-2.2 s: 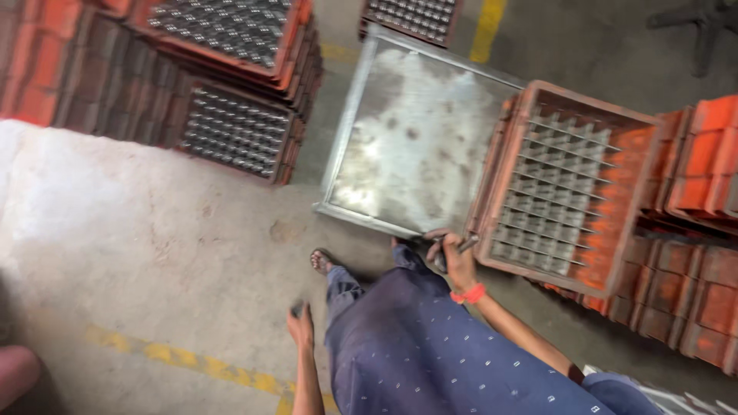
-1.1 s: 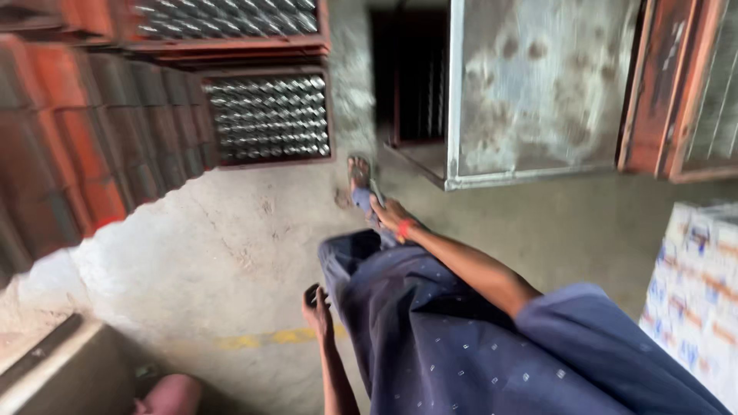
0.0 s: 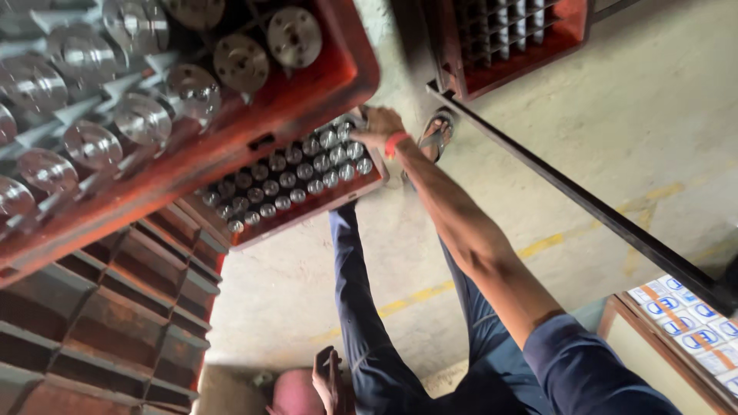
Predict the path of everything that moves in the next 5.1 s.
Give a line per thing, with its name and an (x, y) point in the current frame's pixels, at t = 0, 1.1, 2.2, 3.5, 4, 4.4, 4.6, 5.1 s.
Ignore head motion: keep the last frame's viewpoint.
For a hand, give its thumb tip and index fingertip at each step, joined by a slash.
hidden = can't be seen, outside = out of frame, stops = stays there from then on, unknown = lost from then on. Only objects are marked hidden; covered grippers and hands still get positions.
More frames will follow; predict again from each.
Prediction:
red crate of metal cylinders: (288, 179) (370, 316) outside hidden hidden hidden hidden hidden
metal star gauge with rod handle: (364, 115) hidden outside hidden hidden hidden outside outside
left hand: (353, 322)/(342, 318) (277, 305)/(245, 296) outside outside outside/(572, 84) (726, 150)/(568, 215) (734, 177)/(640, 191) (708, 128)/(590, 159)
right hand: (342, 135)/(353, 115) (463, 309)/(469, 291) outside unknown

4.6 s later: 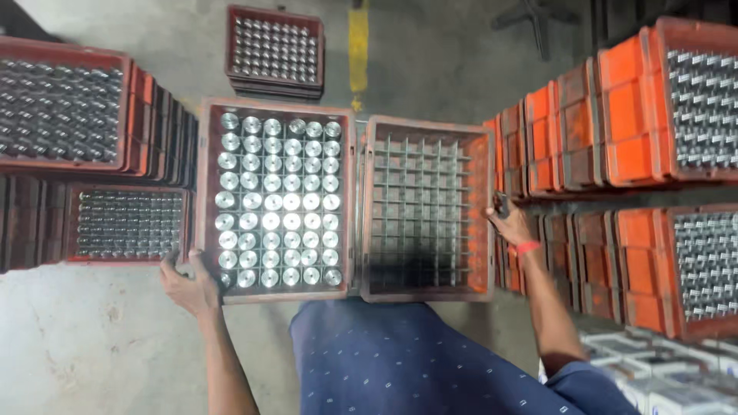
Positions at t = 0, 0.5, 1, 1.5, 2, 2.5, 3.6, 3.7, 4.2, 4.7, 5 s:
metal star gauge with rod handle: (502, 206) (484, 204) (484, 198) (516, 215) (409, 304) (413, 302) (431, 270) (426, 266) (431, 263) (417, 274) (424, 274)
shiny metal cylinder: (332, 277) (332, 277) (332, 277) (332, 277) (332, 277) (338, 292) (418, 297) (408, 301) (376, 283) stops
shiny metal cylinder: (331, 257) (331, 257) (331, 257) (331, 257) (331, 257) (331, 257) (331, 257) (331, 257) (331, 257) (327, 270) (356, 281)
left hand: (193, 246)/(175, 247) (220, 246)/(191, 250) (219, 251)/(202, 253) (241, 270)/(228, 258) (319, 292)/(335, 280) (334, 306)/(333, 281) (421, 311)/(412, 294) (414, 312)/(396, 299) (352, 303)/(358, 287) (326, 280)/(308, 263) (352, 268)/(343, 266)
right hand: (473, 204)/(493, 189) (465, 201)/(483, 177) (468, 202)/(483, 176) (523, 189)/(503, 190) (428, 296)/(405, 292) (410, 309)/(401, 294) (426, 305)/(412, 276) (423, 289)/(414, 263) (420, 278)/(419, 261) (406, 288)/(405, 271) (414, 290)/(411, 273)

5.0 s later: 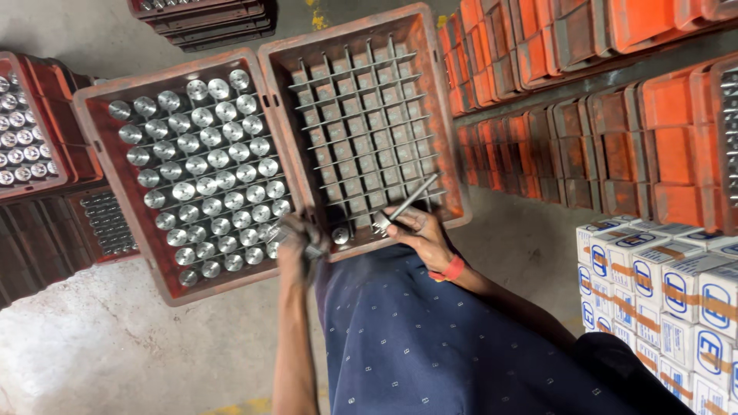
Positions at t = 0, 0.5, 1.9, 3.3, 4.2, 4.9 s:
metal star gauge with rod handle: (400, 209) (421, 205) (416, 203) (463, 205) (452, 195) (398, 205)
shiny metal cylinder: (307, 243) (398, 238) (361, 228) stops
shiny metal cylinder: (280, 207) (280, 207) (280, 207) (442, 233) (380, 221) (380, 221)
shiny metal cylinder: (276, 189) (276, 189) (276, 189) (276, 189) (276, 189) (254, 226)
left hand: (309, 225)/(304, 223) (409, 242)/(395, 232) (299, 217)/(272, 201) (456, 238)/(436, 222) (291, 219)/(281, 211) (263, 223)/(243, 207)
right hand: (390, 230)/(386, 210) (413, 236)/(403, 211) (405, 221)/(403, 202) (460, 237)/(448, 214) (441, 216)/(438, 195) (386, 226)/(384, 205)

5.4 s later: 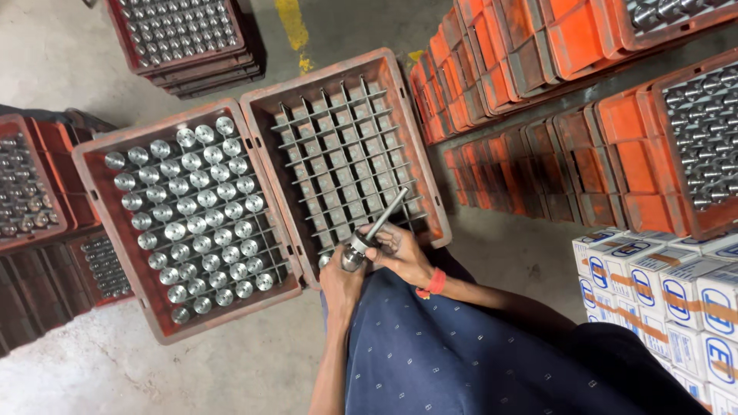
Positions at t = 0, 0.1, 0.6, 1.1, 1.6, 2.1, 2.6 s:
metal star gauge with rod handle: (375, 227) (380, 229) (404, 219) (446, 183) (418, 214) (399, 224) (386, 220)
shiny metal cylinder: (352, 258) (362, 258) (387, 251) (385, 243) (385, 240) hidden hidden
shiny metal cylinder: (254, 203) (254, 203) (254, 203) (254, 203) (254, 203) (240, 221) (355, 252)
left hand: (364, 260)/(351, 248) (374, 260)/(357, 247) (405, 258)/(388, 242) (386, 259)/(383, 235) (265, 230)/(254, 223) (252, 227)/(226, 222) (369, 251)/(353, 248)
right hand: (369, 254)/(362, 231) (373, 257)/(366, 234) (403, 243)/(392, 224) (430, 202)/(428, 183) (407, 229)/(406, 211) (386, 241)/(384, 223) (379, 245)/(373, 222)

